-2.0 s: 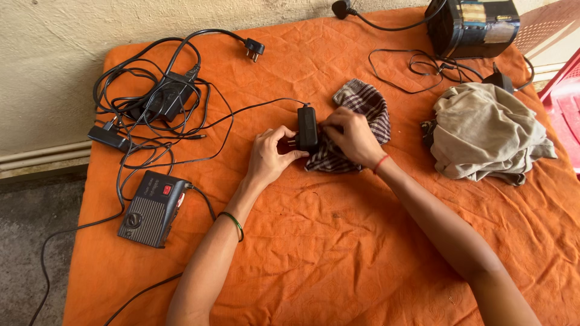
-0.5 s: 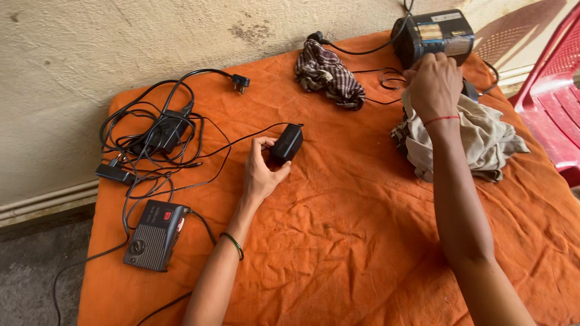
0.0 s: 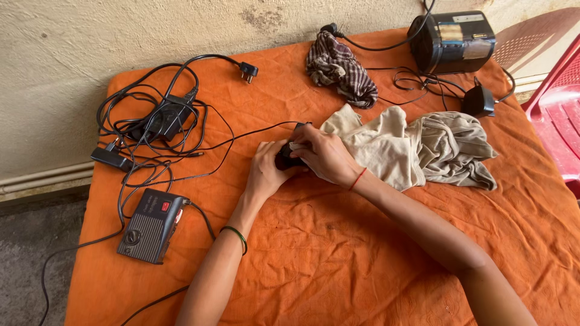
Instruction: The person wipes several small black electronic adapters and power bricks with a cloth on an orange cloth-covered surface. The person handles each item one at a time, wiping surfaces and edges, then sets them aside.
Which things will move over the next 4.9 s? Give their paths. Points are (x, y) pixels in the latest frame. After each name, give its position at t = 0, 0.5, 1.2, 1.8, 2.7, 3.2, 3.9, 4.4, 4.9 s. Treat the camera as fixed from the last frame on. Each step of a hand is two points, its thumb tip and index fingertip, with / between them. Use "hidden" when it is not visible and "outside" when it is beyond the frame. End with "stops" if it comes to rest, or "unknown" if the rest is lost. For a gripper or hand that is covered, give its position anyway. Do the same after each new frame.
small black plug-in power adapter: (289, 152) (294, 152) (298, 153) (300, 150) (297, 144) (296, 142) (302, 145) (301, 139) (299, 137)
beige cloth: (410, 149) (411, 144) (410, 146) (413, 145) (410, 145) (413, 145) (417, 142) (421, 136) (424, 135)
right hand: (295, 151)/(296, 139) (298, 151)/(291, 146) (303, 132)/(306, 125) (309, 130)/(309, 125) (315, 126)/(315, 120) (308, 155)/(301, 145) (314, 138)/(312, 131) (316, 165)/(311, 158) (311, 163)/(308, 153)

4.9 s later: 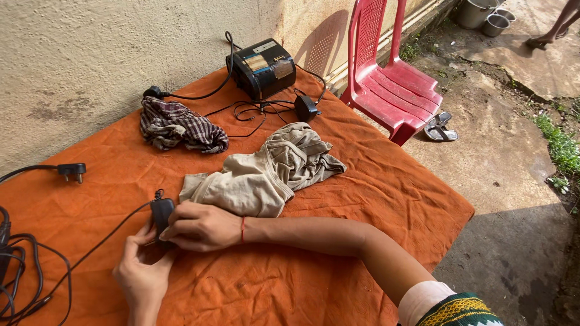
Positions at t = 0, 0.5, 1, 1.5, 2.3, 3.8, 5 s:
small black plug-in power adapter: (163, 218) (169, 227) (154, 236) (157, 236) (155, 235) (158, 228) (161, 219)
beige cloth: (265, 172) (271, 177) (263, 184) (266, 183) (266, 182) (266, 180) (271, 177)
left hand: (175, 243)/(158, 235) (180, 245)/(159, 226) (170, 240)/(131, 235) (172, 241)/(129, 235) (174, 242)/(131, 235) (175, 236)/(145, 231) (168, 234)/(138, 222)
right hand: (179, 244)/(170, 238) (172, 206)/(168, 201) (164, 233)/(155, 232) (155, 213)/(151, 210) (156, 203)/(155, 203) (173, 201)/(170, 198) (189, 195)/(188, 191)

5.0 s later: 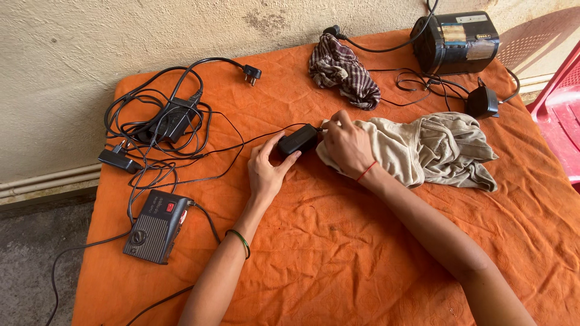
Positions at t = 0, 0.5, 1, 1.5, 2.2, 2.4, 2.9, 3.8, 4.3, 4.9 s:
maroon and white checked cloth: (343, 72) (343, 72) (343, 72) (343, 72) (343, 72) (343, 72) (343, 69) (373, 85) (340, 95) (340, 95)
beige cloth: (415, 150) (447, 141) (444, 140) (467, 137) (494, 141) stops
left hand: (299, 155)/(281, 134) (299, 161)/(281, 133) (300, 160)/(282, 132) (299, 158)/(282, 132) (299, 158)/(282, 133) (299, 156)/(282, 131) (301, 155)/(282, 128) (309, 158)/(295, 135) (300, 159)/(282, 138) (302, 160)/(286, 137)
right hand: (328, 132)/(327, 128) (476, 100)/(478, 106) (353, 123)/(353, 115) (402, 93)/(431, 87) (404, 101)/(414, 87) (382, 104)/(389, 98) (361, 118)/(363, 101) (321, 138)/(322, 130) (298, 135)/(294, 128) (299, 143)/(296, 138)

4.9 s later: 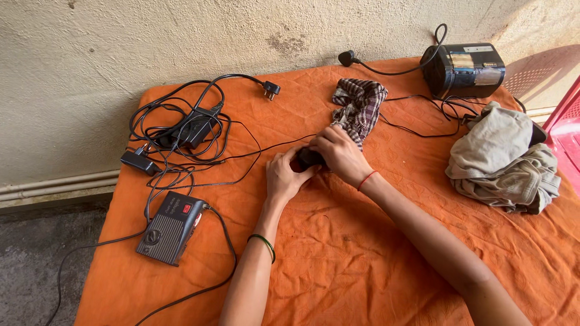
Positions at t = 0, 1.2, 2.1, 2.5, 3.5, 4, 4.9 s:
small black plug-in power adapter: (310, 156) (311, 148) (313, 145) (311, 146) (312, 149) (303, 152) (311, 144)
maroon and white checked cloth: (358, 109) (362, 111) (358, 122) (358, 122) (363, 111) (361, 117) (364, 109)
right hand: (318, 151)/(315, 146) (316, 158)/(311, 150) (297, 217)/(277, 195) (285, 229)/(258, 210) (325, 149)/(320, 136) (306, 147)/(307, 142) (320, 149)/(317, 143)

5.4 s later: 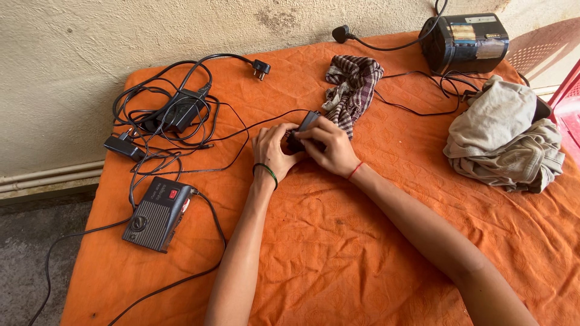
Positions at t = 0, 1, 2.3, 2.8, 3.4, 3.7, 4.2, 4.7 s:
small black plug-in power adapter: (303, 130) (298, 132) (297, 137) (297, 136) (299, 133) (300, 134) (297, 135) (296, 140)
left hand: (305, 152)/(296, 127) (307, 147)/(292, 121) (306, 152)/(296, 124) (304, 152)/(297, 123) (307, 150)/(290, 117) (306, 151)/(286, 112) stops
right hand: (305, 143)/(300, 136) (310, 137)/(307, 130) (313, 153)/(301, 143) (309, 150)/(305, 143) (315, 147)/(310, 137) (311, 148)/(309, 142) (312, 137)/(309, 131) (309, 139)/(307, 130)

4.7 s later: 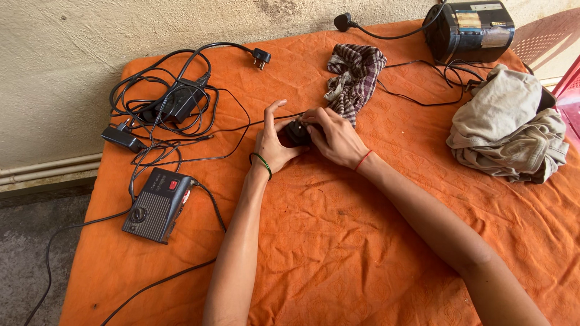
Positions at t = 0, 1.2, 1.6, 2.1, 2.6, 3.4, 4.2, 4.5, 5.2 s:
small black plug-in power adapter: (297, 131) (297, 130) (303, 122) (297, 120) (310, 127) (294, 119) (299, 123) (298, 123) (298, 130)
maroon and white checked cloth: (355, 80) (354, 76) (351, 88) (366, 81) (393, 124) (381, 131) stops
left hand: (308, 146)/(283, 99) (306, 144)/(292, 118) (304, 141)/(290, 116) (306, 140)/(267, 110) (315, 143)/(290, 119) (300, 129)/(264, 115) (301, 135)/(264, 119) (300, 135)/(263, 119) (305, 144)/(276, 111)
right hand: (310, 130)/(307, 121) (311, 126)/(309, 120) (379, 78)/(381, 79) (425, 52)/(427, 61) (322, 91)/(321, 88) (337, 118)/(339, 109) (331, 119)/(327, 114) (330, 121)/(327, 115) (308, 129)/(303, 117)

